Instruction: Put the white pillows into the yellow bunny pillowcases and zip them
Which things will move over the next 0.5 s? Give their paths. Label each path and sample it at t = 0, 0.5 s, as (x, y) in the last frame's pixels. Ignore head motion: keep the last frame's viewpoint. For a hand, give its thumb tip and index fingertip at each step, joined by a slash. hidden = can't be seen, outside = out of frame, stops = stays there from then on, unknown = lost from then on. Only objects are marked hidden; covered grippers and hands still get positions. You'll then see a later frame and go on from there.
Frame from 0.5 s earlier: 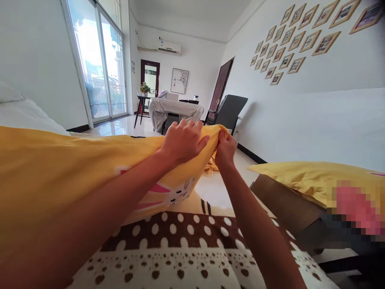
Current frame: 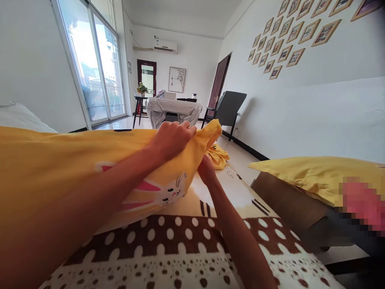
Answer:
pillow in yellow bunny pillowcase: (90, 173) (115, 166)
left hand: (187, 133)/(187, 135) (184, 128)/(172, 132)
right hand: (198, 151)/(192, 150) (187, 163)/(179, 165)

